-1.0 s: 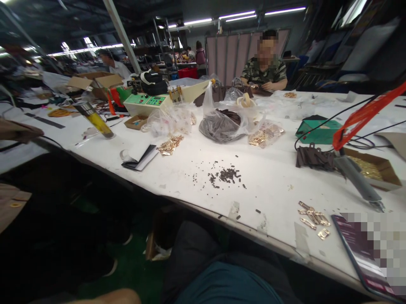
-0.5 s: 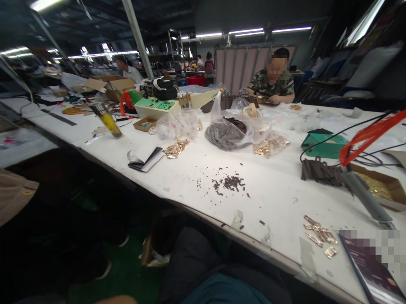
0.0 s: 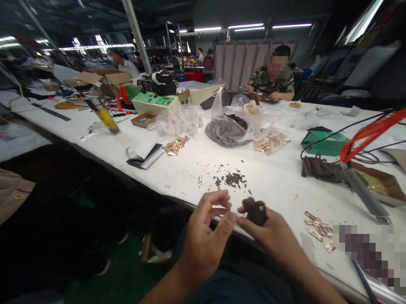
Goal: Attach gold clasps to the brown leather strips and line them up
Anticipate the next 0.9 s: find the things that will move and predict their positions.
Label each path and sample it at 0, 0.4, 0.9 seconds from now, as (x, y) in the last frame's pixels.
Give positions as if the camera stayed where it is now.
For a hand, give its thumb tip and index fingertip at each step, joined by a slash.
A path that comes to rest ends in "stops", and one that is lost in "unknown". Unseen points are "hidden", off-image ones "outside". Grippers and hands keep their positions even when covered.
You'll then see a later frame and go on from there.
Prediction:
bundle of brown leather strips: (255, 211) (215, 221) (213, 232)
right hand: (242, 218)/(243, 213) (209, 229)/(205, 223) (204, 236)/(202, 231)

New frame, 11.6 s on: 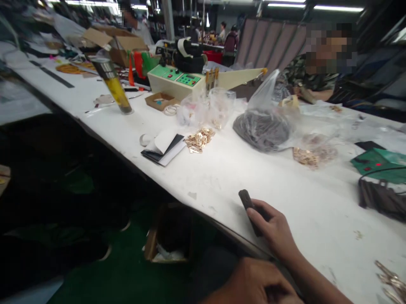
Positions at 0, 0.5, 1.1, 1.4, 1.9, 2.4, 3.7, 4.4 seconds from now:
bundle of brown leather strips: (250, 211) (300, 187) (302, 166) (303, 166) (302, 168) (304, 165) (317, 175) (307, 171)
small pile of gold clasps: (391, 284) (391, 284) (391, 284) (391, 284) hidden hidden (361, 261) (315, 218)
left hand: (290, 282)/(290, 291) (309, 191)/(300, 183) (306, 160)/(307, 166) (304, 161)/(307, 170) (313, 166)/(308, 171) (313, 165)/(305, 173) (328, 179)/(320, 182) (318, 173)/(310, 179)
right hand: (249, 210)/(246, 205) (296, 190)/(287, 181) (315, 167)/(309, 162) (320, 160)/(305, 160) (313, 164)/(303, 165) (315, 167)/(303, 168) (380, 249)/(378, 242) (349, 190)/(340, 188)

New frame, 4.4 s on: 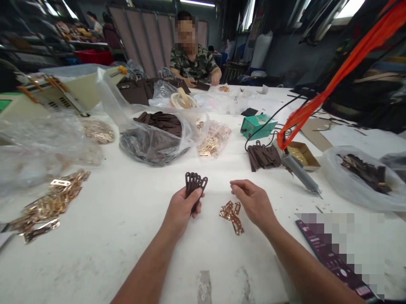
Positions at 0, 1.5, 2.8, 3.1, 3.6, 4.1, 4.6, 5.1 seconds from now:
bundle of brown leather strips: (194, 190) (168, 225) (176, 224) (177, 223) (177, 223) (178, 225) (186, 235) (168, 255)
brown leather strip: hidden (179, 215) (190, 224) (191, 224) (191, 221) (192, 224) (190, 228) (176, 227)
gold clasp: hidden (193, 202) (195, 219) (196, 220) (195, 218) (197, 222) (194, 222) (181, 216)
left hand: (202, 189)/(202, 195) (179, 221)/(177, 225) (191, 226)/(187, 228) (192, 228)/(187, 229) (194, 226)/(189, 229) (194, 227)/(190, 228) (189, 232)/(192, 230) (168, 258)/(174, 254)
right hand: (233, 188)/(230, 186) (194, 205)/(188, 206) (200, 217)/(195, 220) (200, 216)/(196, 219) (197, 216)/(191, 208) (200, 220)/(200, 225) (194, 212)/(192, 214) (181, 212)/(179, 209)

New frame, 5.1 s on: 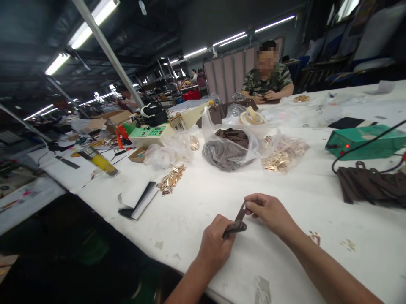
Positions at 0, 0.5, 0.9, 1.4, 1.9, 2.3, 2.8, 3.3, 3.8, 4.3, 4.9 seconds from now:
bundle of brown leather strips: (233, 229) (229, 226) (221, 222) (209, 212) (232, 217) (236, 218) (228, 216) (229, 215) (235, 217) stops
brown leather strip: (240, 214) (204, 186) (204, 186) (205, 182) stops
brown leather strip: hidden hidden hidden (216, 212) (243, 219) (245, 222) (239, 216) (240, 215) (248, 219) (248, 220) (248, 222)
gold clasp: (245, 207) (204, 177) (205, 177) hidden hidden hidden hidden hidden hidden hidden hidden
gold clasp: hidden hidden hidden hidden hidden (299, 227) (249, 215) (252, 209) (250, 224) stops
left hand: (233, 231)/(238, 230) (224, 234)/(228, 228) (223, 226)/(223, 224) (214, 212)/(218, 221) (242, 217)/(242, 226) (244, 223)/(245, 229) (238, 219)/(240, 224) (240, 219)/(242, 223) (246, 225)/(243, 229) (249, 227)/(245, 230) (249, 228)/(246, 233)
right hand: (245, 203)/(243, 201) (204, 177)/(203, 176) (205, 176)/(205, 177) (233, 181)/(234, 182) (299, 229)/(298, 229) (299, 226)/(298, 228) (251, 214)/(245, 209) (254, 213)/(248, 213) (253, 223)/(254, 226) (253, 222)/(252, 213) (255, 224)/(251, 220)

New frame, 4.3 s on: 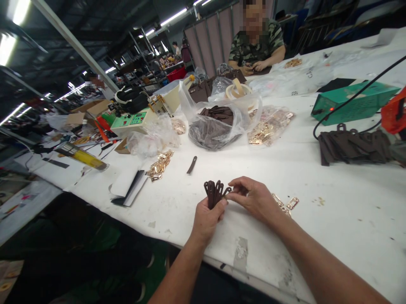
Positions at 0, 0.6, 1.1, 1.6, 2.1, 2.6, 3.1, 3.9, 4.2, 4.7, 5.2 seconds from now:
bundle of brown leather strips: (214, 194) (215, 195) (217, 198) (219, 204) (212, 191) (213, 191) (215, 191) (191, 194) (184, 196) (190, 192) (206, 191)
brown leather strip: (225, 194) (225, 197) (228, 199) (223, 199) (219, 205) (219, 206) (221, 208) (200, 192) (187, 168) (187, 167) (188, 164)
gold clasp: (228, 194) (228, 197) (231, 199) (228, 196) (227, 192) (225, 192) (226, 193) (212, 178) (197, 159) (194, 160) hidden
left hand: (226, 200)/(224, 203) (226, 201)/(225, 206) (228, 203)/(226, 209) (223, 203)/(225, 201) (221, 195)/(223, 200) (223, 197)/(222, 202) (224, 200)/(223, 203) (200, 192)/(205, 195) (191, 192)/(196, 201) (190, 194)/(203, 195) (209, 192)/(216, 202)
right hand: (229, 195)/(229, 188) (230, 197)/(228, 194) (232, 197)/(235, 200) (226, 192)/(228, 194) (227, 189)/(225, 186) (226, 197)/(223, 188) (227, 199)/(222, 190) (209, 173)/(212, 178) (196, 158)/(197, 159) (192, 156)/(195, 159) (263, 175)/(264, 177)

